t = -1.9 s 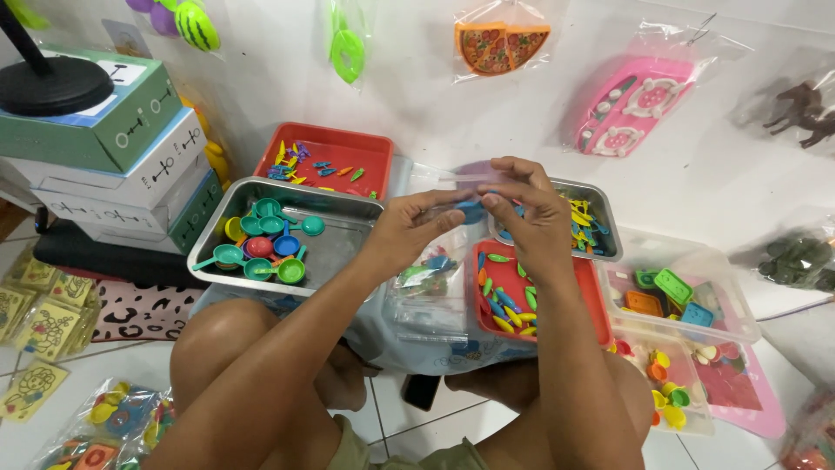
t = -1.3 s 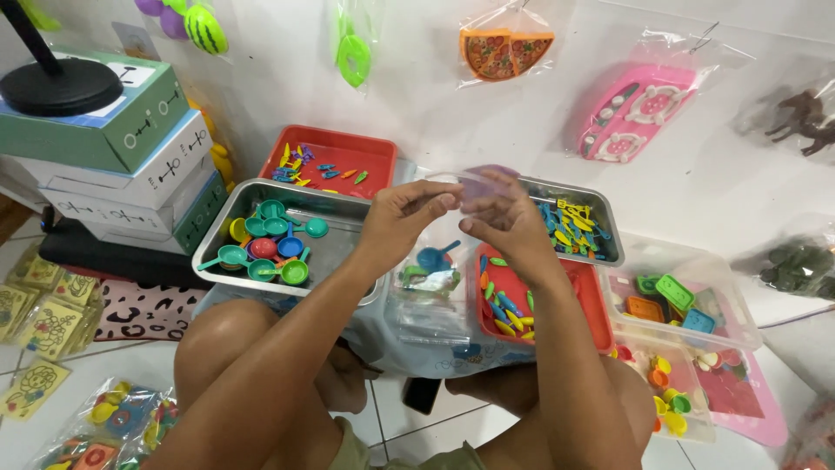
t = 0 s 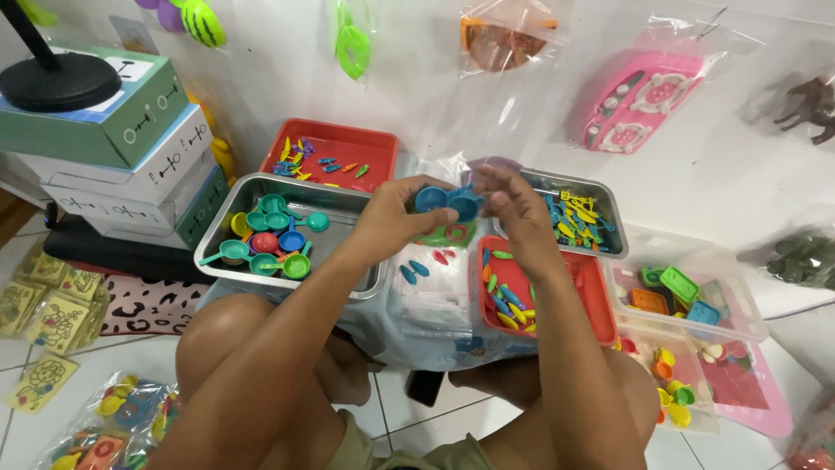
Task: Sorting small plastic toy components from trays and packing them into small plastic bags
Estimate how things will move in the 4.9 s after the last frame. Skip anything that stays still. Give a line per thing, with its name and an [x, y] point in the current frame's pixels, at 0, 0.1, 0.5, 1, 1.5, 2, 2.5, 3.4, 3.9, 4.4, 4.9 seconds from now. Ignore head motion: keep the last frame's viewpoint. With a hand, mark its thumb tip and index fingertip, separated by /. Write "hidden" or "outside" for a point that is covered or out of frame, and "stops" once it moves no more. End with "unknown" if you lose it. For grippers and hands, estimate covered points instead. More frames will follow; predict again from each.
clear plastic bag with green toy stove: [459, 176] [444, 165] [421, 143] [431, 158] [508, 226] [502, 247] [496, 206] [495, 219] [493, 217] [467, 187] [455, 186]
blue toy frying pan: [462, 205] [450, 191] [428, 178] [429, 193] [462, 252] [469, 276] [476, 250] [454, 247] [455, 254] [469, 229] [462, 229]
pair of small blue toy vegetables: [414, 272] [414, 272] [405, 267] [458, 217] [630, 193] [589, 218] [509, 181] [477, 237] [484, 242] [468, 196] [445, 205]
left hand: [452, 222]/[452, 193] [442, 210]/[438, 180] [423, 199]/[414, 171] [421, 208]/[417, 180] [444, 263]/[453, 241] [454, 282]/[465, 264] [466, 264]/[470, 237] [443, 251]/[448, 235] [439, 251]/[445, 238] [457, 239]/[458, 202] [454, 246]/[450, 218]
right hand: [492, 188]/[478, 171] [499, 184]/[480, 174] [419, 268]/[423, 261] [463, 226]/[464, 213] [610, 205]/[632, 186] [573, 231]/[583, 206] [551, 177]/[536, 163] [649, 154]/[615, 154] [608, 172]/[577, 182] [489, 201]/[486, 190] [484, 203]/[482, 201]

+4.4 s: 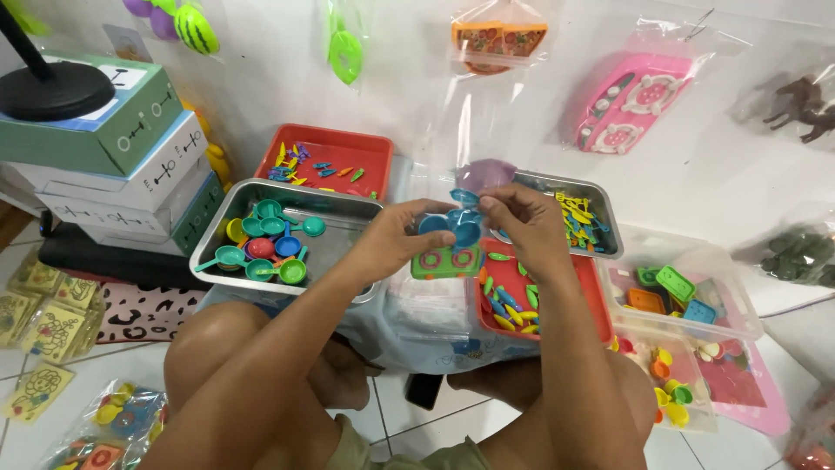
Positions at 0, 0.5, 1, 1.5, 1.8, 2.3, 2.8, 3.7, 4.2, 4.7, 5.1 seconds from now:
clear plastic bag with green toy stove: [463, 189] [451, 188] [449, 188] [429, 181] [433, 185] [429, 198] [489, 236] [474, 244] [459, 219] [446, 200] [450, 194]
blue toy frying pan: [465, 231] [458, 231] [459, 226] [435, 214] [439, 227] [438, 235] [462, 282] [465, 286] [476, 257] [450, 237] [454, 238]
pair of small blue toy vegetables: [463, 198] [442, 207] [426, 220] [405, 208] [407, 217] [410, 223] hidden hidden [441, 245] [420, 229] [423, 227]
pair of small red toy vegetables: [433, 256] [433, 256] [433, 256] [433, 256] [452, 233] [486, 192] [582, 189] [485, 231] [442, 229] [432, 218] [424, 210]
left hand: [453, 242]/[454, 205] [450, 249]/[446, 220] [447, 236]/[448, 205] [423, 226]/[425, 197] [426, 238]/[430, 209] [426, 244]/[429, 217] [444, 284]/[457, 264] [453, 291]/[459, 266] [457, 268]/[462, 240] [432, 201]/[444, 194] [426, 191]/[432, 187]
right hand: [485, 204]/[481, 193] [480, 205]/[477, 203] [482, 197]/[477, 198] [460, 224]/[462, 211] [440, 260]/[451, 252] [486, 202]/[488, 194] [576, 202]/[590, 187] [546, 199]/[533, 190] [494, 197]/[495, 201] [464, 210]/[461, 204] [477, 206]/[476, 199]

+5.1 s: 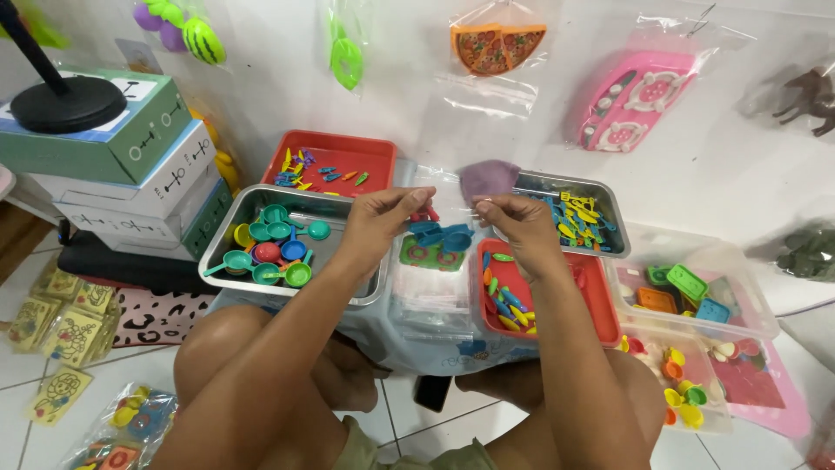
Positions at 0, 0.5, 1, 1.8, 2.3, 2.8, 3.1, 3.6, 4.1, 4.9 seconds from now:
clear plastic bag with green toy stove: [450, 196] [446, 210] [463, 233] [449, 212] [450, 190] [467, 229] [460, 245] [448, 244] [458, 253] [455, 251]
blue toy frying pan: [455, 239] [461, 237] [477, 237] [466, 204] [470, 184] [491, 227] [481, 237] [466, 240] [478, 256] [476, 246]
pair of small blue toy vegetables: [424, 228] [428, 229] [445, 231] [426, 194] [431, 170] [452, 209] [441, 225] [428, 227] [441, 236] [439, 233]
pair of small red toy vegetables: [424, 211] [429, 215] [441, 220] [420, 179] [422, 156] [445, 193] [431, 210] [415, 213] [431, 224] [427, 219]
left hand: [425, 193]/[432, 189] [427, 194]/[430, 185] [430, 215]/[426, 195] [433, 206]/[426, 183] [443, 225]/[425, 180] [454, 261]/[441, 230] [450, 270]/[435, 249] [449, 275]/[440, 237] [451, 285]/[448, 243] [454, 280]/[447, 241]
right hand: [478, 208]/[477, 200] [480, 205]/[492, 185] [488, 206]/[491, 188] [476, 228]/[492, 172] [455, 233]/[472, 204] [474, 251]/[481, 236] [465, 261]/[470, 243] [477, 243]/[490, 221] [511, 220]/[506, 230] [484, 222]/[478, 218]

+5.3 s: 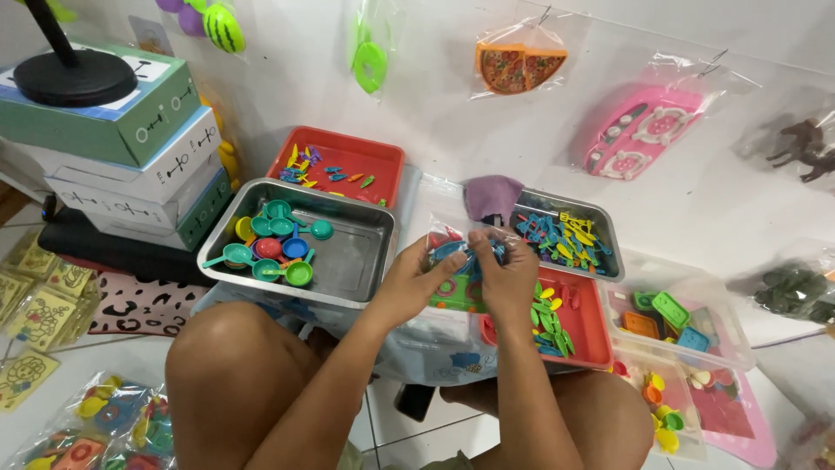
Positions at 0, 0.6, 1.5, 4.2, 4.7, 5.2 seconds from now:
clear plastic bag with green toy stove: [459, 265] [460, 268] [462, 267] outside outside outside
left hand: [465, 262]/[462, 257] [466, 259]/[467, 261] [465, 260]/[470, 256] outside outside [131, 296]/[117, 280]

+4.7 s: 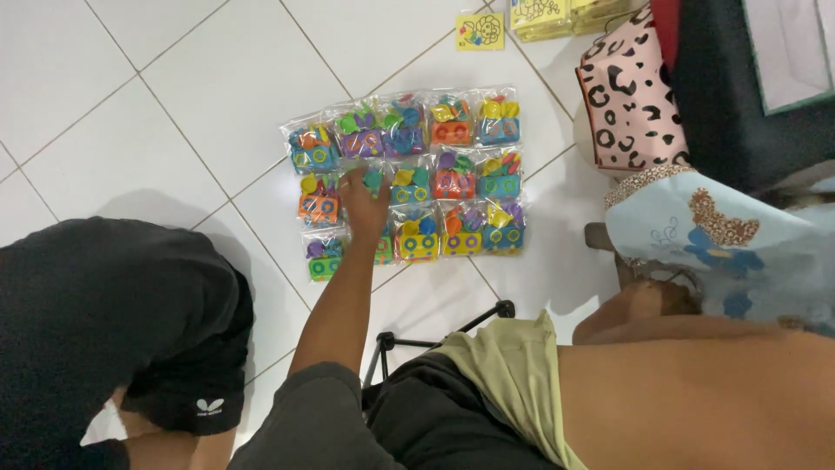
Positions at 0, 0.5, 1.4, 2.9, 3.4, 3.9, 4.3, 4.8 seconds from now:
left hand: [387, 187]/[364, 167] [684, 150]/[700, 125] outside unknown

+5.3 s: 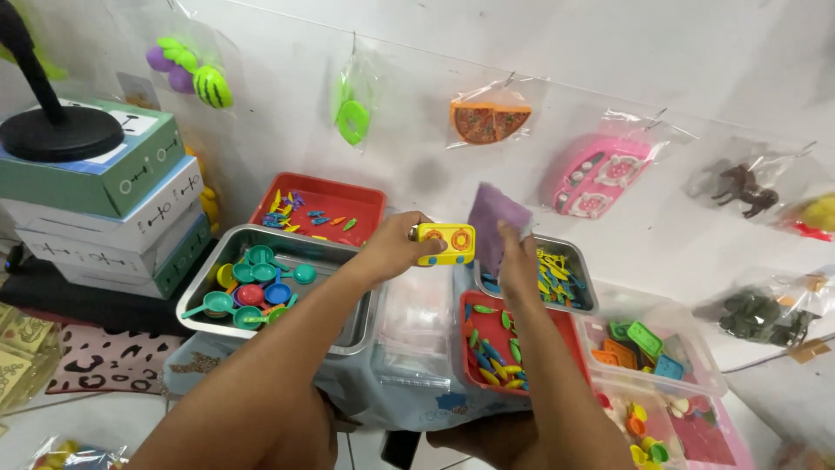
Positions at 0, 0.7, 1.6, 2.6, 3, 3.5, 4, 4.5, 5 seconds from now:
yellow toy stove: [445, 243] [431, 190] [432, 191] [424, 221] [413, 208] [403, 188] [415, 238] [412, 204] [430, 229]
purple cloth: [497, 223] [430, 224] [439, 226] [459, 204] [438, 210] [444, 220] [446, 215] [440, 215] [461, 202]
left hand: [439, 244]/[433, 232] [397, 201]/[419, 198] [409, 209]/[427, 202] [407, 204]/[429, 196] [412, 212]/[414, 198] [402, 195]/[395, 184] [413, 235]/[415, 214] [408, 207]/[404, 197] [423, 227]/[422, 213]
right hand: [491, 214]/[507, 216] [422, 253]/[407, 208] [434, 251]/[418, 204] [457, 220]/[461, 188] [447, 229]/[436, 189] [452, 231]/[450, 214] [460, 233]/[451, 218] [433, 245]/[432, 216] [452, 236]/[453, 209]

